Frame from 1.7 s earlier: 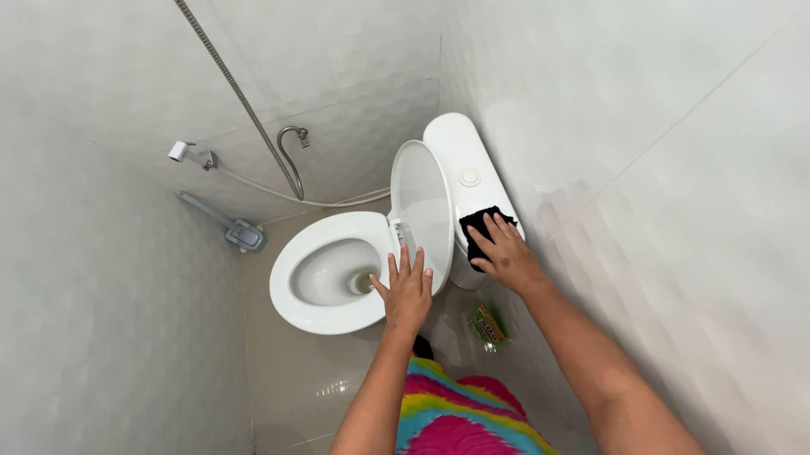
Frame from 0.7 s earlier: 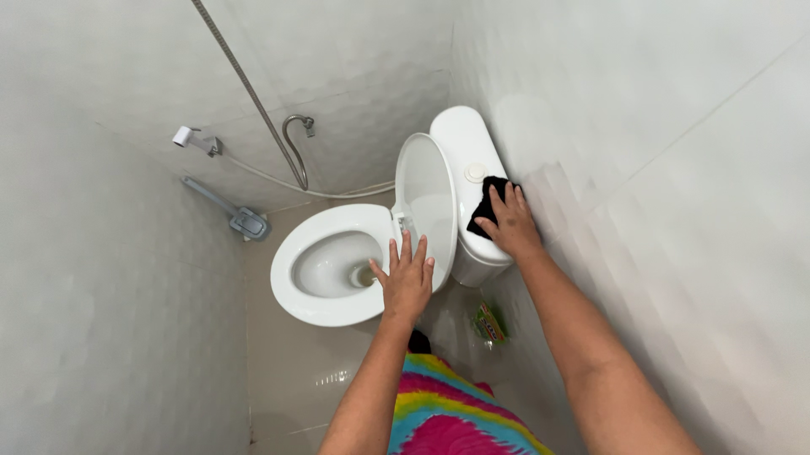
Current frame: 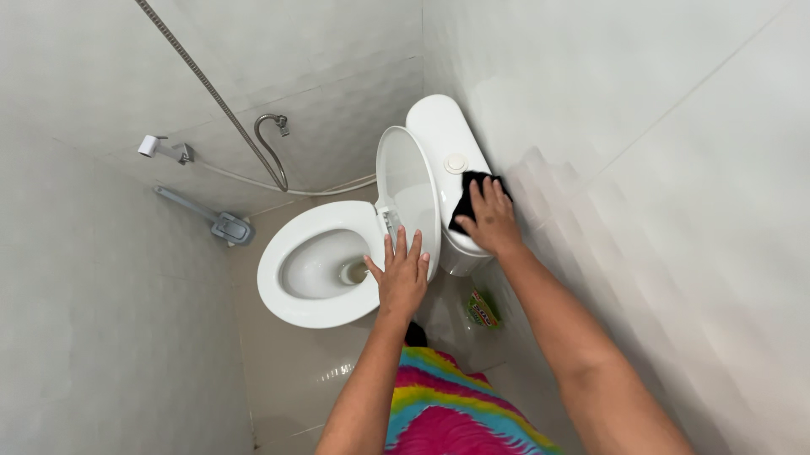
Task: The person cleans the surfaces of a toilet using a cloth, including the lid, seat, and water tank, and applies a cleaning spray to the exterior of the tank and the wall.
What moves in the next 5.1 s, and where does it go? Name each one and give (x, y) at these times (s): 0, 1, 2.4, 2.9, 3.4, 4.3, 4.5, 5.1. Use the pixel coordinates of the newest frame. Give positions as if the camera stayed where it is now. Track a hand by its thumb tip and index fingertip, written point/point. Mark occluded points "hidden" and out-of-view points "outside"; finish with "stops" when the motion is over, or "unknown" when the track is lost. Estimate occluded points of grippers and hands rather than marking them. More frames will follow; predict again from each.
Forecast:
black cleaning cloth: (475, 197) (476, 199) (475, 196) (471, 153) (458, 132) (473, 216) (465, 211) (397, 230)
white toilet lid: (410, 198) (410, 198) (410, 198) (410, 198) (410, 198) (398, 203) (396, 212) (319, 244)
left hand: (425, 255)/(418, 234) (426, 252)/(420, 232) (424, 241)/(418, 222) (427, 205)/(422, 189) (469, 209)/(453, 169) (419, 215)/(406, 181) (413, 224)/(401, 190) (305, 264)/(276, 248)
right hand: (456, 218)/(475, 181) (456, 219)/(472, 183) (464, 206)/(479, 180) (460, 162)/(477, 137) (440, 151)/(444, 127) (457, 243)/(457, 209) (452, 241)/(448, 209) (402, 241)/(393, 222)

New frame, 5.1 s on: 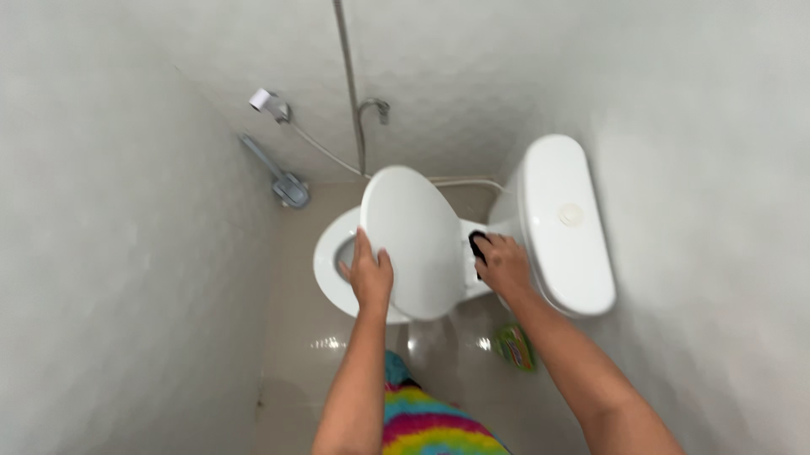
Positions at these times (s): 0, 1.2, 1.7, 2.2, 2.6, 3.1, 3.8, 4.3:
black cleaning cloth: (478, 248) (449, 236) (380, 235) (393, 220) (355, 274) (356, 249) (434, 270) (405, 266)
white toilet lid: (413, 243) (412, 272) (414, 264) stops
left hand: (381, 255)/(357, 231) (349, 271)/(328, 277) (345, 275)/(333, 268) (333, 285)/(322, 281) (331, 296)/(319, 293) (333, 304)/(321, 300) (361, 289)/(352, 279) (371, 270)/(362, 258)
right hand: (480, 260)/(476, 239) (438, 249)/(451, 228) (367, 253)/(370, 229) (383, 239)/(384, 214) (359, 297)/(343, 279) (349, 273)/(341, 249) (422, 291)/(425, 266) (395, 288)/(393, 264)

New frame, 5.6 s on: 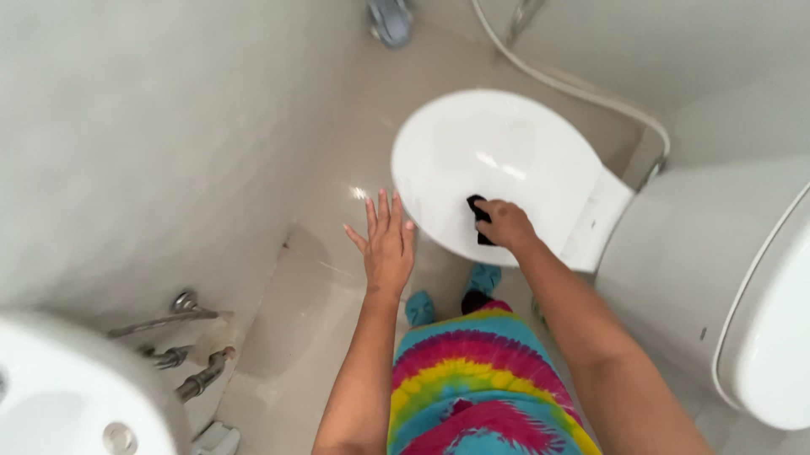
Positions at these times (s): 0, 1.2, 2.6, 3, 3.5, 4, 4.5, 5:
black cleaning cloth: (481, 219) outside (352, 194) (498, 248) (513, 230) (516, 228) (444, 179) (512, 177)
white spray bottle with black trigger: hidden outside (204, 285) (417, 281) (438, 252) (428, 244) (388, 227) (382, 232)
left hand: (408, 222)/(396, 195) outside (235, 249)/(167, 221) (440, 266)/(426, 239) (458, 236)/(449, 231) (444, 229)/(436, 227) (399, 218)/(383, 202) (395, 222)/(381, 205)
right hand: (480, 225)/(477, 203) outside (353, 204)/(347, 166) (493, 254)/(507, 234) (511, 232)/(529, 220) (511, 232)/(530, 217) (420, 200)/(430, 171) (480, 188)/(503, 166)

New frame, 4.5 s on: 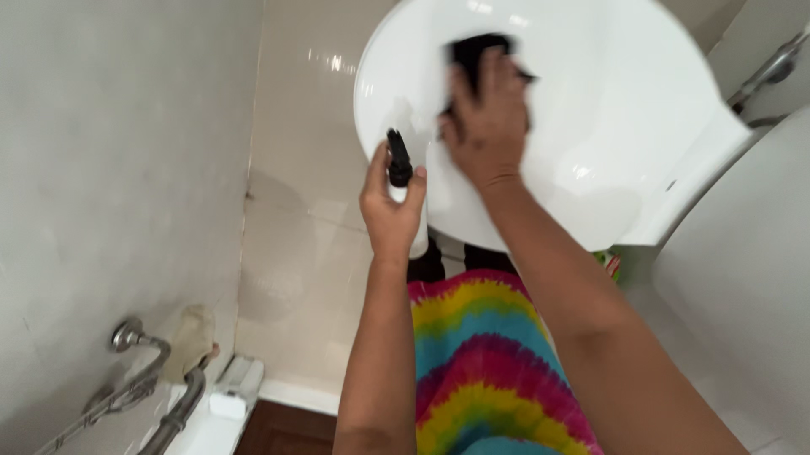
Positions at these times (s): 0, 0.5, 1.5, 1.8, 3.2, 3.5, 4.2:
black cleaning cloth: (485, 78) (616, 59) (505, 159) (511, 47) (544, 135) (580, 186) (615, 175)
white spray bottle with black trigger: (408, 195) (400, 209) (377, 223) (381, 216) (481, 224) (491, 221) (506, 212)
left hand: (421, 171)/(388, 144) (418, 182)/(387, 153) (396, 190)/(360, 162) (397, 187)/(361, 159) (495, 205)/(471, 168) (508, 204)/(488, 163) (524, 196)/(511, 153)
right hand: (444, 122)/(460, 68) (550, 86)/(600, 38) (490, 209)/(489, 156) (482, 67)/(512, 21) (495, 170)/(529, 128) (537, 206)/(572, 171) (559, 194)/(612, 156)

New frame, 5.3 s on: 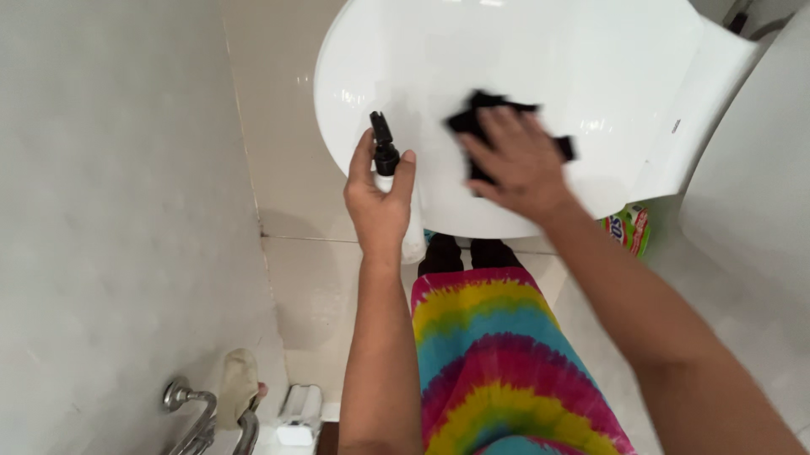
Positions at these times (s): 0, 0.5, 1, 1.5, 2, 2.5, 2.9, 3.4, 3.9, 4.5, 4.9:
black cleaning cloth: (500, 136) (430, 55) (476, 31) (563, 101) (496, 156) (573, 132) (407, 246) outside outside outside outside
white spray bottle with black trigger: (395, 188) (363, 180) (362, 196) (384, 207) (436, 222) (459, 344) hidden hidden outside outside outside
left hand: (412, 153)/(376, 130) (392, 152)/(357, 128) (393, 167)/(360, 142) (410, 170)/(374, 144) (453, 189)/(418, 158) (476, 253)/(430, 197) outside outside outside outside outside
right hand: (470, 174)/(471, 120) (405, 112)/(399, 69) (411, 74)/(410, 14) (509, 142)/(526, 87) (468, 191)/(463, 155) (552, 163)/(568, 110) (401, 297)/(404, 174) outside outside outside outside

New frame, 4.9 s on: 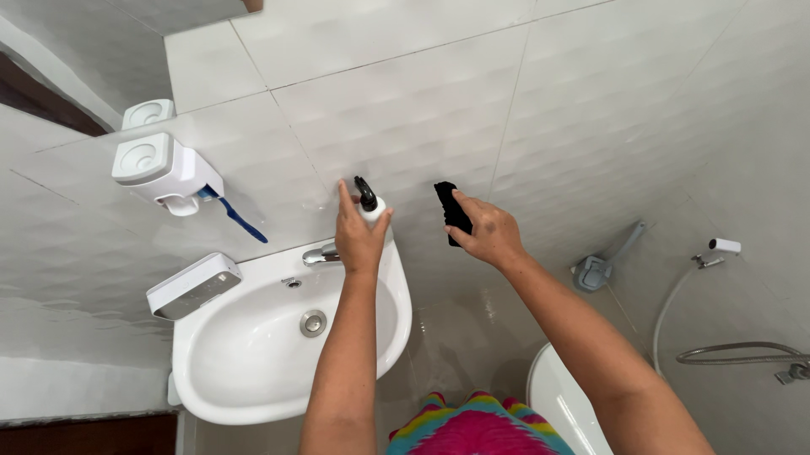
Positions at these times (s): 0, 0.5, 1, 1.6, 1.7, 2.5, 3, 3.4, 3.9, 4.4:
black cleaning cloth: (452, 212) (451, 211) (468, 212) (633, 261) (668, 280) outside outside outside outside outside
white spray bottle with black trigger: (373, 212) (376, 208) (384, 230) (384, 230) (384, 230) hidden hidden hidden hidden hidden
left hand: (392, 213)/(339, 183) (397, 222)/(340, 185) (407, 216)/(359, 196) (604, 252)/(613, 230) (644, 269)/(655, 247) outside outside outside outside outside
right hand: (450, 226)/(456, 193) (449, 225)/(455, 190) (465, 226)/(474, 192) (617, 275)/(651, 244) (651, 293)/(691, 264) outside outside outside outside outside

